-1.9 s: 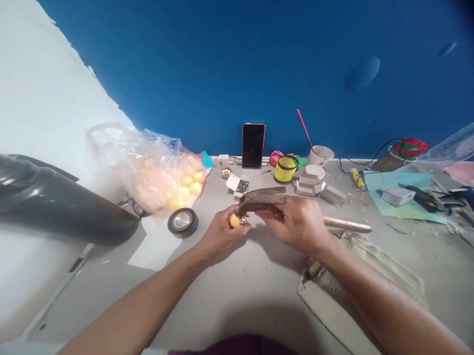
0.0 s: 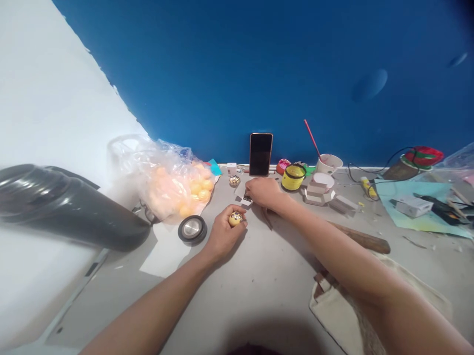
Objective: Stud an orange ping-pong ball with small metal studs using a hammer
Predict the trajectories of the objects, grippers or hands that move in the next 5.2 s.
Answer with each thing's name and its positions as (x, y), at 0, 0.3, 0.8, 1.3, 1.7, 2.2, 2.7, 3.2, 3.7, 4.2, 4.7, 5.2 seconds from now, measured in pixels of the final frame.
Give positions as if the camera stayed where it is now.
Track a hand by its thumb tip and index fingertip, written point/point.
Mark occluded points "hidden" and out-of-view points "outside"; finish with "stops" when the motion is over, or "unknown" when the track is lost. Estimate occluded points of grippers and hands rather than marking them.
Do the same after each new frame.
studded orange ping-pong ball: (236, 218) (236, 219) (236, 218) (245, 215) (247, 216) (247, 218) (248, 221) (247, 221) (247, 223) (252, 220) stops
left hand: (247, 223)/(245, 216) (247, 224)/(245, 216) (246, 224)/(245, 216) (253, 221)/(249, 208) (255, 221)/(249, 207) (256, 225)/(254, 212) (256, 225)/(255, 213) (255, 225)/(254, 214) (254, 226)/(254, 217) (251, 224)/(255, 211) stops
right hand: (252, 191)/(251, 191) (253, 190)/(251, 191) (245, 191)/(246, 194) (259, 217)/(259, 216) (259, 220)/(260, 220) (256, 221)/(259, 222) (255, 222)/(259, 226) (255, 224)/(258, 225) (253, 225)/(258, 227) (258, 221)/(262, 224) stops

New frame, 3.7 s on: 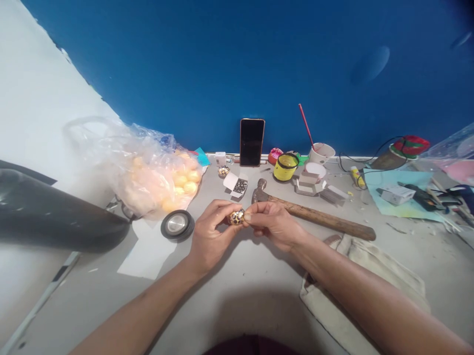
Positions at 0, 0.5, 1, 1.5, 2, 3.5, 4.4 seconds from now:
left hand: (244, 221)/(244, 210) (240, 219)/(245, 204) (243, 217)/(246, 206) (245, 220)/(246, 203) (251, 227)/(251, 213) (243, 229)/(242, 221) (244, 230)/(243, 223)

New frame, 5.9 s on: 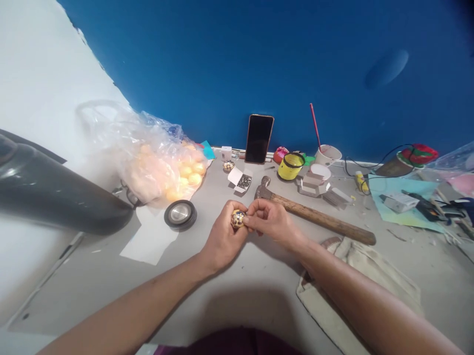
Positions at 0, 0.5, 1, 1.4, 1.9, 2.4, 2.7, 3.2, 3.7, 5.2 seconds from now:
studded orange ping-pong ball: (238, 219) (238, 218) (225, 212) (232, 211) (233, 214) (234, 213) (235, 210) (234, 209) (235, 212) (232, 219)
left hand: (249, 223)/(246, 215) (247, 213)/(244, 214) (228, 190)/(233, 207) (234, 193)/(238, 205) (234, 193)/(238, 213) (233, 195)/(240, 205) (238, 199)/(239, 200) (238, 200)/(239, 202) (238, 200)/(239, 203) (239, 202)/(237, 212)
right hand: (241, 222)/(251, 221) (269, 199)/(273, 193) (273, 195)/(277, 197) (266, 205)/(263, 198) (261, 210)/(256, 201) (261, 210)/(260, 202) (261, 209)/(260, 203) stops

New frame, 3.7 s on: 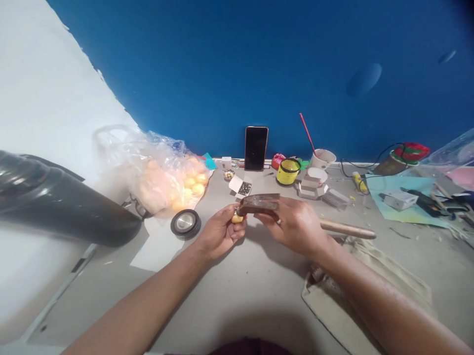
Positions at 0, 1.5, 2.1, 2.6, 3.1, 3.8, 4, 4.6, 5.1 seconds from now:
studded orange ping-pong ball: (237, 217) (234, 225) (231, 216) (228, 213) (230, 215) (231, 215) (229, 214) (239, 213) (244, 209)
claw hammer with wooden handle: (304, 219) hidden (316, 210) stops

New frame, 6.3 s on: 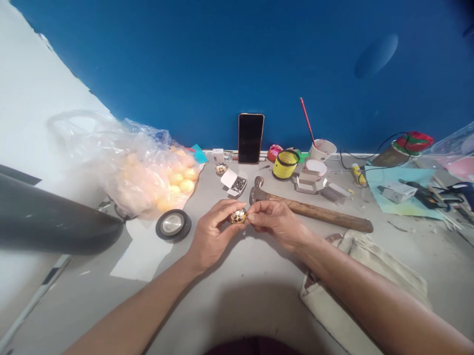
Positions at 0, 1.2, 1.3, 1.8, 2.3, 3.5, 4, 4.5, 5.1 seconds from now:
studded orange ping-pong ball: (238, 216) (238, 217) (240, 216) (227, 212) (223, 209) (230, 215) (233, 217) stops
claw hammer with wooden handle: (310, 210) (310, 210) (310, 210) (313, 212) (322, 219) (302, 216) (306, 220) stops
left hand: (246, 223)/(247, 207) (249, 225)/(245, 208) (250, 224)/(245, 207) (228, 204)/(236, 201) (235, 216)/(232, 205) (243, 222)/(242, 213) (248, 224)/(245, 217) stops
right hand: (247, 219)/(249, 221) (242, 220)/(251, 222) (244, 220)/(252, 221) (268, 205)/(271, 197) (269, 195)/(277, 195) (261, 209)/(266, 201) (261, 210)/(268, 203) (261, 211)/(270, 209) (260, 210)/(270, 208)

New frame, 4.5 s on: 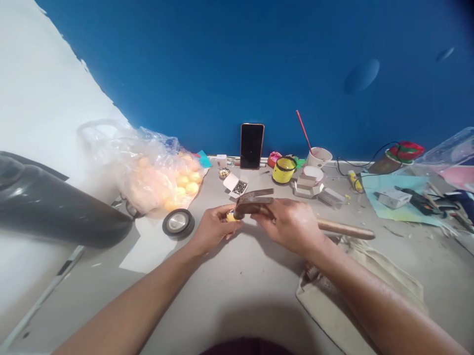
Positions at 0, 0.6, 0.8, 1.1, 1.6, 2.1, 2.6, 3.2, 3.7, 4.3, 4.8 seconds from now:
studded orange ping-pong ball: (233, 216) (234, 218) (234, 211) (237, 210) (237, 212) (236, 216) (239, 221) (239, 224) (241, 223) (236, 217) (238, 219)
claw hammer with wooden handle: (301, 219) (301, 220) (309, 211) (320, 208) (316, 216) (312, 218) stops
left hand: (246, 223)/(245, 216) (246, 225)/(245, 215) (244, 223)/(242, 205) (243, 217)/(241, 201) (244, 215)/(244, 205) (240, 217)/(244, 216) (241, 217)/(249, 221) (239, 213)/(252, 215) (240, 211)/(251, 211) (244, 216)/(247, 215) (244, 218)/(247, 215)
right hand: (259, 211)/(268, 210) (259, 210)/(269, 209) (267, 199)/(278, 200) (275, 199)/(276, 196) (270, 205)/(272, 200) (256, 214)/(254, 211) (244, 228)/(236, 215) (242, 228)/(236, 216) (244, 227)/(237, 214) (256, 190)/(254, 195) (239, 190)/(238, 184)

